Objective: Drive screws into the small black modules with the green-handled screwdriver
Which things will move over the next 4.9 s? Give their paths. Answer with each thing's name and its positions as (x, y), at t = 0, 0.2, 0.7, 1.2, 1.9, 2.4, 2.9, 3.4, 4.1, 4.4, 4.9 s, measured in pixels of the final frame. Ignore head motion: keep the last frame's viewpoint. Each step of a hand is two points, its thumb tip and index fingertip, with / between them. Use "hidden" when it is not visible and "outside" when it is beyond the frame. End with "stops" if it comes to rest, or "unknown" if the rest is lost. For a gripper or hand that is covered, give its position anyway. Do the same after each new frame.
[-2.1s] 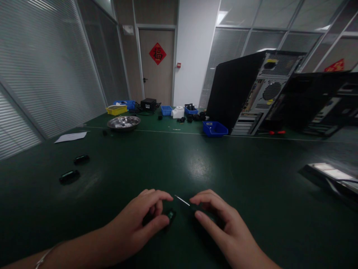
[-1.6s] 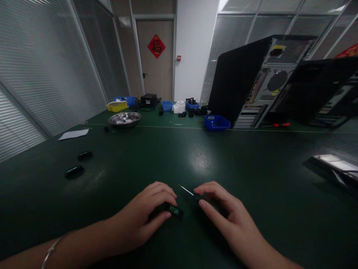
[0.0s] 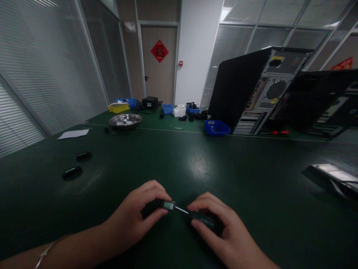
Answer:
green-handled screwdriver: (197, 217) (198, 218) (199, 211) (200, 210) (198, 228) (197, 223) (193, 228) (195, 227) (203, 221) (202, 227) (201, 231)
small black module with green board: (164, 204) (166, 209) (168, 213) (165, 217) (163, 222) (175, 241) (176, 243) (176, 242) (147, 196) (104, 167) (99, 161)
left hand: (164, 209)/(173, 204) (165, 214)/(175, 209) (166, 225)/(176, 197) (171, 236)/(181, 213) (175, 247)/(177, 219) outside/(179, 239) outside/(179, 234) outside/(180, 233) (157, 204)/(154, 196) (117, 170)/(112, 168) (89, 154)/(86, 151)
right hand: (194, 219)/(188, 216) (194, 221)/(188, 217) (196, 213)/(191, 207) (203, 216)/(194, 207) (188, 232)/(185, 237) (183, 232)/(184, 239) (184, 236)/(184, 245) (185, 233)/(185, 238) (189, 225)/(187, 233) (186, 232)/(184, 239) (187, 237)/(184, 244)

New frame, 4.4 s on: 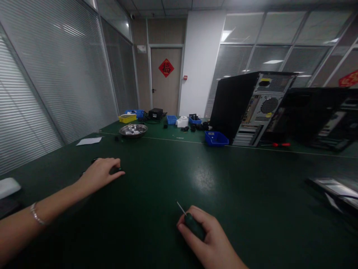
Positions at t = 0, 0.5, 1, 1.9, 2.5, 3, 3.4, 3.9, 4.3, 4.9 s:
green-handled screwdriver: (192, 223) (191, 226) (190, 226) (194, 205) (190, 214) (190, 212) (190, 217) (188, 222) stops
small black module with green board: (98, 160) (97, 160) (125, 157) (162, 210) (163, 210) (164, 211) (164, 213) (160, 208) stops
left hand: (124, 173)/(120, 172) (103, 159)/(99, 156) (128, 160)/(126, 158) (158, 218)/(168, 218) (159, 217)/(169, 217) (159, 219)/(169, 217) (161, 223)/(169, 218) (161, 218)/(169, 213) (160, 216)/(170, 211) (160, 216)/(173, 213)
right hand: (179, 225)/(177, 232) (179, 229)/(177, 236) (179, 230)/(177, 234) (192, 211)/(185, 199) (189, 222)/(182, 207) (190, 218)/(181, 207) (187, 220)/(176, 211) (187, 229)/(173, 220) (185, 228)/(171, 221) (183, 222)/(172, 222)

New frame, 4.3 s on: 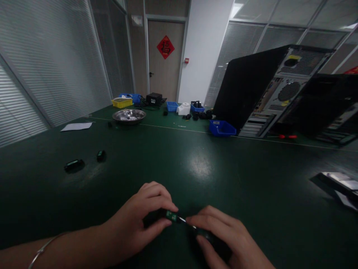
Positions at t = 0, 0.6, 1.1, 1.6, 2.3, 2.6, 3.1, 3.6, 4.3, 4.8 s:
green-handled screwdriver: (201, 232) (201, 231) (204, 241) (205, 241) (202, 241) (204, 245) (204, 244) (209, 237) (209, 257) (206, 259)
small black module with green board: (168, 215) (168, 215) (167, 224) (169, 221) (167, 218) (169, 223) (170, 223) (169, 220) (176, 216) (178, 212)
left hand: (166, 220)/(179, 216) (166, 221)/(183, 218) (172, 233)/(179, 225) (176, 232)/(181, 224) (175, 230)/(178, 219) (176, 235)/(181, 224) (178, 237)/(181, 225) (173, 231)/(176, 219) (175, 223)/(175, 209) (168, 210)/(183, 210)
right hand: (199, 238)/(180, 229) (196, 231)/(182, 229) (194, 249)/(178, 231) (195, 249)/(180, 226) (196, 248)/(181, 227) (195, 252)/(179, 231) (195, 253)/(183, 229) (198, 249)/(185, 219) outside/(174, 225) outside/(173, 224)

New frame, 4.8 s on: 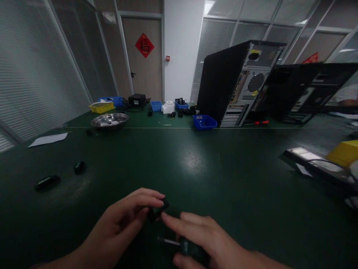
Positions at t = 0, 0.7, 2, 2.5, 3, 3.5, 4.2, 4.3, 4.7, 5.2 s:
green-handled screwdriver: (187, 247) (189, 234) (184, 227) (186, 230) (184, 227) (183, 226) (182, 232) (182, 233) (185, 219) (186, 224)
small black module with green board: (158, 209) (159, 210) (153, 215) (153, 217) (152, 216) (151, 211) (151, 221) (152, 220) (155, 218) (154, 213)
left hand: (148, 210)/(163, 207) (153, 217)/(155, 214) (156, 227)/(158, 213) (157, 228)/(154, 215) (158, 226)/(154, 214) (156, 221)/(154, 209) (157, 232)/(155, 220) (157, 232)/(155, 220) (158, 225)/(160, 215) (155, 222)/(158, 222)
right hand: (175, 266)/(156, 222) (180, 248)/(165, 219) (181, 235)/(165, 217) (179, 238)/(164, 226) (181, 235)/(163, 222) (181, 234)/(163, 220) (179, 243)/(164, 227) (179, 244)/(164, 227) (181, 229)/(167, 216) (179, 237)/(166, 219)

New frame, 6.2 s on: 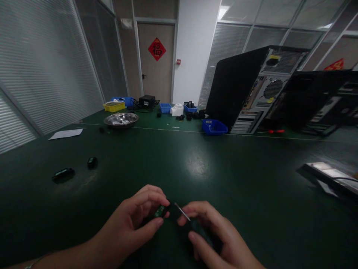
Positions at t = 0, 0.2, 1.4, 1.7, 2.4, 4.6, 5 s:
green-handled screwdriver: (195, 226) (193, 230) (193, 240) (195, 228) (195, 227) (191, 237) (192, 235)
small black module with green board: (161, 211) (162, 211) (163, 221) (160, 218) (160, 217) (55, 167) (55, 167)
left hand: (162, 222)/(170, 210) (163, 218)/(172, 210) (166, 229)/(170, 218) (163, 226)/(169, 216) (154, 220)/(165, 222) unknown
right hand: (189, 235)/(179, 216) (192, 242)/(178, 226) (191, 249)/(175, 232) (192, 236)/(179, 224) (191, 234)/(179, 221) (184, 246)/(176, 225) (187, 244)/(176, 225)

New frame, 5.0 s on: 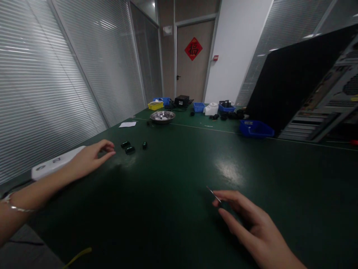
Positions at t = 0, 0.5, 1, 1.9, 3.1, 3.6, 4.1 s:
small black module with green board: (130, 150) (136, 149) (205, 201) (199, 190) (199, 193) stops
left hand: (115, 152)/(114, 148) (141, 152)/(140, 149) (205, 208)/(214, 201) (198, 192)/(201, 190) (196, 197)/(203, 192) (196, 196)/(203, 196) (197, 198)/(205, 193)

